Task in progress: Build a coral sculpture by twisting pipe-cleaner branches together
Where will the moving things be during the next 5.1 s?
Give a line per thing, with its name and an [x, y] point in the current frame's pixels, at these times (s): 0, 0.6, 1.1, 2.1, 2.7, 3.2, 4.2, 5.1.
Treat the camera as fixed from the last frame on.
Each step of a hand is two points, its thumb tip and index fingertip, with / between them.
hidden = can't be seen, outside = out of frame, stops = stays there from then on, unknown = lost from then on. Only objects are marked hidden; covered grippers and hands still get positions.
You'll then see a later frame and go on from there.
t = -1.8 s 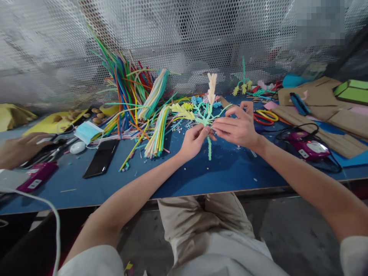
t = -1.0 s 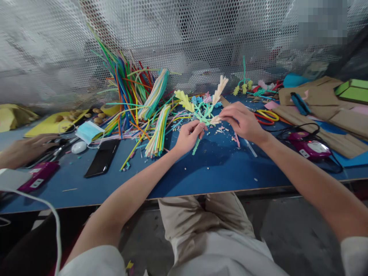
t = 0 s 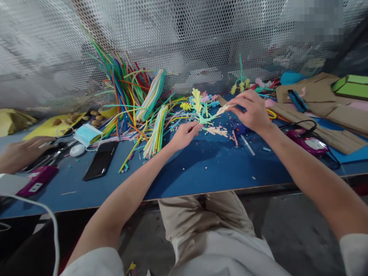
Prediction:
green pipe-cleaner coral with yellow and peach tips: [206, 118] [206, 120] [212, 132] [213, 128] [185, 108] [190, 109] [204, 111] [204, 111]
left hand: [203, 126]/[196, 136] [203, 127]/[196, 137] [207, 139]/[198, 146] [209, 134]/[205, 144] [192, 115]/[197, 118] [196, 118]/[198, 124] [209, 144]/[211, 139] [159, 105]/[156, 107]
right hand: [227, 109]/[226, 106] [227, 111]/[226, 97] [219, 129]/[211, 121] [225, 112]/[227, 108] [215, 122]/[215, 121] [206, 135]/[208, 136] [232, 108]/[231, 105] [215, 125]/[214, 128]

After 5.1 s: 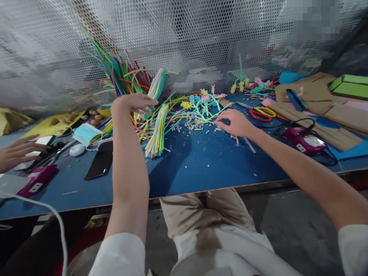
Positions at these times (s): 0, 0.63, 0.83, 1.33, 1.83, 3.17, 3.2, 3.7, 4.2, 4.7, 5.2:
bundle of yellow, mint and peach pipe cleaners: [158, 131] [158, 131] [158, 131] [160, 125] [152, 118] [155, 102] [155, 102] [170, 120] stops
left hand: [160, 104]/[157, 107] [153, 130]/[155, 126] unknown
right hand: [216, 124]/[215, 126] [214, 127]/[214, 130] [214, 128]/[213, 130] [214, 129]/[213, 131] [214, 129]/[213, 131] [213, 132]/[212, 134] [213, 132]/[212, 134] [213, 132]/[212, 134] [215, 124]/[212, 124] [221, 112]/[220, 104] [217, 116]/[215, 113]

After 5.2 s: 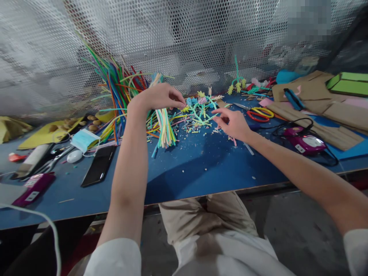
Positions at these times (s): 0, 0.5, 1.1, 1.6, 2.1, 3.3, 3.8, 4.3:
left hand: [183, 107]/[183, 107] [193, 113]/[191, 113] [191, 111]/[190, 112] [192, 109]/[194, 110] [194, 113]/[196, 113] [190, 110]/[191, 111] [173, 105]/[173, 105] [156, 91]/[159, 102]
right hand: [214, 119]/[212, 115] [213, 119]/[213, 122] [214, 119]/[215, 125] [216, 118]/[212, 113] [216, 118]/[214, 124] [216, 118]/[215, 124] [217, 116]/[218, 123] [220, 115]/[220, 121]

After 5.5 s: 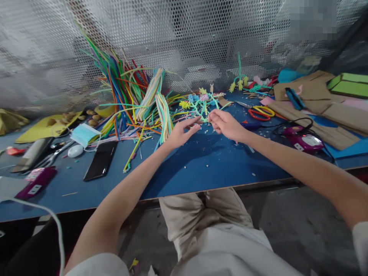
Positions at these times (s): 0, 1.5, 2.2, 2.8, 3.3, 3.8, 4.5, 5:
thin pale wire: [185, 83] [197, 114] [202, 117] [194, 119] [198, 101] [202, 81] hidden hidden
left hand: [199, 126]/[203, 118] [187, 120]/[188, 122] [164, 112]/[164, 113] [148, 116]/[146, 110] [160, 112]/[161, 111] [190, 118]/[188, 117] [200, 132]/[198, 123] [203, 142]/[203, 143]
right hand: [209, 113]/[210, 122] [213, 107]/[211, 118] [216, 108]/[212, 111] [205, 119]/[204, 122] [200, 123]/[200, 132] [199, 133]/[201, 142] [211, 133]/[220, 135] [244, 120]/[242, 116]

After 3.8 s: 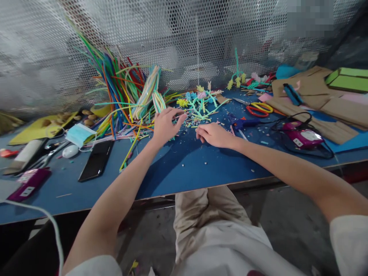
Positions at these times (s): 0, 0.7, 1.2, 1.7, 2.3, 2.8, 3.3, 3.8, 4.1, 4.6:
thin pale wire: [198, 77] hidden hidden hidden hidden hidden hidden [204, 130] stops
dark blue hot glue gun: [243, 123] [243, 123] [243, 123] [238, 121] [225, 112] [215, 120] [208, 115] [208, 119] stops
left hand: [188, 115]/[186, 114] [198, 129]/[196, 121] [201, 140]/[201, 141] [202, 143]/[201, 142] [199, 139]/[200, 140] [198, 139]/[200, 140] [201, 144]/[202, 142] [197, 132]/[192, 129] [193, 130]/[192, 126] [191, 131]/[191, 128]
right hand: [197, 130]/[199, 140] [209, 130]/[218, 133] [243, 117]/[240, 113] [243, 124]/[239, 120] [228, 121]/[242, 118] [223, 129]/[241, 125] [217, 119]/[221, 129] [210, 126]/[220, 132] [209, 129]/[220, 134] [208, 130]/[224, 132]

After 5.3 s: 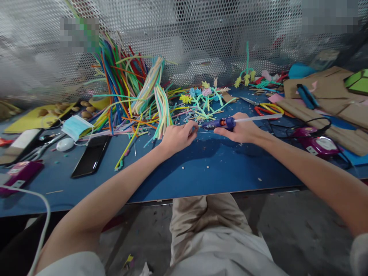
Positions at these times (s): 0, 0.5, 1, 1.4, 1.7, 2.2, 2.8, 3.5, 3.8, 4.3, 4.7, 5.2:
thin pale wire: [206, 133] [207, 136] [208, 138] [208, 141] stops
dark blue hot glue gun: [221, 124] [231, 115] [237, 122] [233, 128] [235, 126] [245, 93] [243, 90] [232, 117] [230, 123] [230, 124] stops
left hand: [193, 132]/[194, 128] [197, 134]/[195, 130] [198, 139]/[196, 138] [199, 145]/[197, 145] [200, 142]/[201, 145] stops
right hand: [213, 131]/[232, 134] [220, 122]/[239, 127] [230, 130]/[247, 127] [229, 139]/[245, 134] [232, 137]/[242, 137] [237, 93]/[238, 106] [236, 106]/[234, 98] [230, 129]/[231, 131] [226, 132]/[233, 135] [224, 132]/[237, 132] stops

